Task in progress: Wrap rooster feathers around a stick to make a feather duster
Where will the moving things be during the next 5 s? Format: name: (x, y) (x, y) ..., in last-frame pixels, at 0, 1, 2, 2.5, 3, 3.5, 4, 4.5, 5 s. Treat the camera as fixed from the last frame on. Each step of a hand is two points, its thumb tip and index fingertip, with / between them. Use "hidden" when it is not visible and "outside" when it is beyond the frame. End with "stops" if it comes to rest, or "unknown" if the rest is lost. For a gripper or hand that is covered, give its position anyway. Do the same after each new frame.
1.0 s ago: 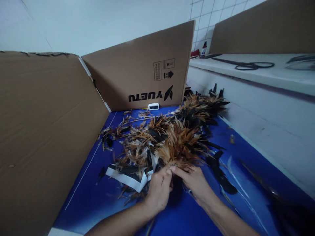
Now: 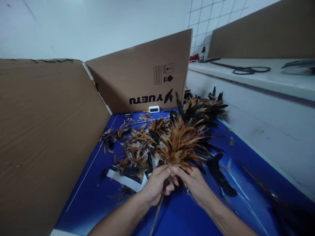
brown and black feather duster with taped stick: (178, 144) (179, 147) (182, 146) (179, 145) (180, 148) (189, 144) (191, 142) (193, 141) (195, 139)
left hand: (173, 168)/(178, 172) (171, 170)/(175, 177) (172, 170)/(179, 169) (172, 167)/(174, 183) (170, 170)/(171, 182) (177, 172)/(183, 179) (178, 163)/(178, 178) (172, 170)/(174, 158) (183, 165)/(187, 177)
right hand: (172, 166)/(177, 177) (172, 168)/(174, 175) (172, 169)/(177, 178) (172, 170)/(172, 175) (173, 169)/(172, 177) (178, 167)/(176, 171) (178, 166)/(174, 169) (179, 164)/(176, 163) (182, 163)/(182, 171)

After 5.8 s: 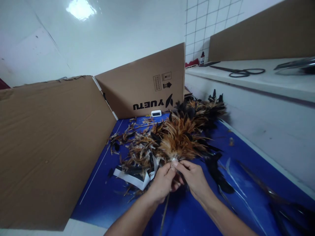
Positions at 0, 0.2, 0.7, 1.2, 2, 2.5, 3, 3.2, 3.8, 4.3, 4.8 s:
brown and black feather duster with taped stick: (180, 139) (180, 139) (180, 142) (181, 139) (183, 140) (182, 139) (172, 143) (174, 144) (173, 140) stops
left hand: (176, 165)/(180, 171) (174, 164)/(178, 168) (170, 168)/(176, 167) (173, 163)/(174, 170) (173, 170)/(177, 167) (176, 165)/(178, 169) (170, 169)/(177, 173) (172, 172)/(180, 171) (171, 165)/(176, 171) (170, 169)/(175, 163) (173, 172)/(171, 162)
right hand: (174, 162)/(176, 171) (174, 162)/(174, 170) (171, 165)/(172, 170) (174, 162)/(174, 169) (174, 163)/(175, 170) (174, 163)/(177, 171) (170, 167)/(171, 174) stops

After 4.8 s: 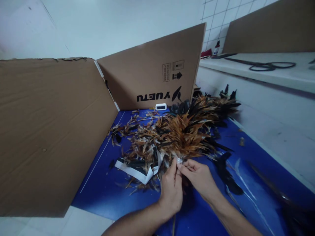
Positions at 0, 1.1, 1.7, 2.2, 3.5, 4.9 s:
brown and black feather duster with taped stick: (184, 136) (180, 139) (179, 137) (182, 136) (186, 138) (179, 142)
left hand: (179, 170)/(177, 158) (178, 170)/(183, 169) (181, 166)/(185, 174) (179, 166)/(181, 172) (174, 163)/(175, 169) (178, 163)/(176, 160)
right hand: (177, 165)/(182, 172) (179, 165)/(180, 173) (178, 164)/(182, 173) (180, 165)/(178, 170) (183, 164)/(189, 172) (182, 167)/(182, 174)

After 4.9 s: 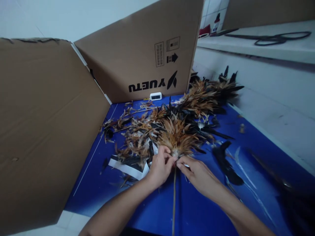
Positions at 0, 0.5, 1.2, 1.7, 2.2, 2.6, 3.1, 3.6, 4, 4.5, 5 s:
left hand: (175, 157)/(173, 154) (176, 161)/(180, 163) (175, 161)/(181, 163) (176, 163)/(181, 166) (174, 161)/(177, 164) (176, 161)/(173, 163) (172, 166)/(171, 164) (174, 165)/(175, 168) (176, 170)/(176, 169) (176, 173)/(176, 171) (175, 174)/(176, 172)
right hand: (179, 162)/(179, 169) (180, 165)/(179, 169) (179, 163)/(179, 168) (178, 162)/(178, 168) (181, 162)/(175, 160) (178, 165)/(177, 171) (179, 161)/(170, 158) (179, 160)/(175, 161) (181, 161)/(176, 158) (181, 160)/(180, 159) (182, 161)/(180, 160)

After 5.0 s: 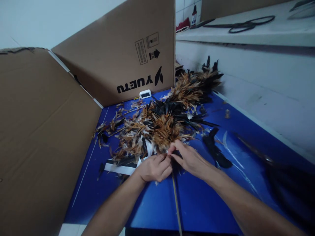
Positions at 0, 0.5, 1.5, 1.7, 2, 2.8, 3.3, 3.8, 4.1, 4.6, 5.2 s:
brown and black feather duster with taped stick: (166, 131) (167, 131) (166, 131) (166, 130) (166, 131) (166, 131) (168, 124) (147, 117) (108, 120) (82, 133) (78, 134)
pile of loose feather scraps: (133, 138) (133, 138) (133, 138) (133, 138) (133, 138) (133, 138) (133, 138) (133, 138) (157, 141) (143, 123) (138, 138)
folded white paper strip: (125, 170) (125, 170) (125, 170) (125, 170) (125, 170) (125, 170) (125, 170) (125, 170) (130, 174) (126, 155) (122, 139)
left hand: (170, 168)/(170, 166) (166, 162)/(170, 162) (164, 153)/(164, 155) (165, 153)/(164, 156) (165, 153)/(163, 155) (165, 153)/(162, 154) (159, 149)/(156, 146) (151, 148)/(157, 151) (113, 154)/(121, 155) (93, 164)/(100, 163) (90, 163)/(98, 162)
right hand: (174, 154)/(172, 153) (175, 155)/(172, 153) (177, 153)/(171, 153) (173, 152)/(171, 155) (174, 151)/(174, 157) (172, 155)/(178, 164) (173, 160)/(180, 172) (159, 171)/(154, 173) (146, 198)/(135, 187) (127, 141)/(124, 136) (140, 133)/(151, 123)

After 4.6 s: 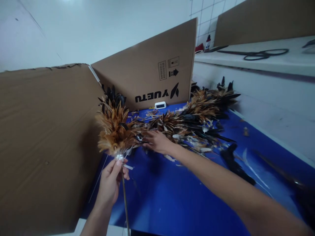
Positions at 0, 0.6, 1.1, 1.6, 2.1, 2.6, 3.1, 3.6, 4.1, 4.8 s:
brown and black feather duster with taped stick: (115, 132) (112, 132) (111, 134) (133, 128) (153, 121) (200, 104) (226, 96) (241, 93) (248, 99) (239, 115)
slim brown and black feather duster: hidden (158, 115) (158, 115) (158, 115) (158, 115) (158, 115) (158, 113) (153, 106) (140, 84) (216, 88)
pile of loose feather scraps: (160, 131) (154, 145) (131, 136) stops
folded white paper strip: (142, 160) (138, 144) (130, 145) (121, 147) stops
long black feather: (234, 166) (234, 166) (234, 166) (172, 167) (172, 163) stops
left hand: (122, 160)/(126, 161) (120, 159)/(125, 159) (118, 160)/(122, 160) (138, 154)/(142, 154) (159, 144)/(161, 146) (177, 136)/(177, 136) (163, 119)/(161, 108) (153, 107)/(153, 104) (139, 84)/(141, 79) (209, 97)/(211, 94)
right hand: (146, 145)/(143, 141) (156, 140)/(167, 132) (178, 157)/(178, 143) (173, 160)/(178, 144) (178, 156)/(177, 146) (200, 144)/(193, 142) (216, 136)/(210, 134) (221, 134)/(215, 133) (216, 136)/(213, 136) (198, 146)/(196, 148)

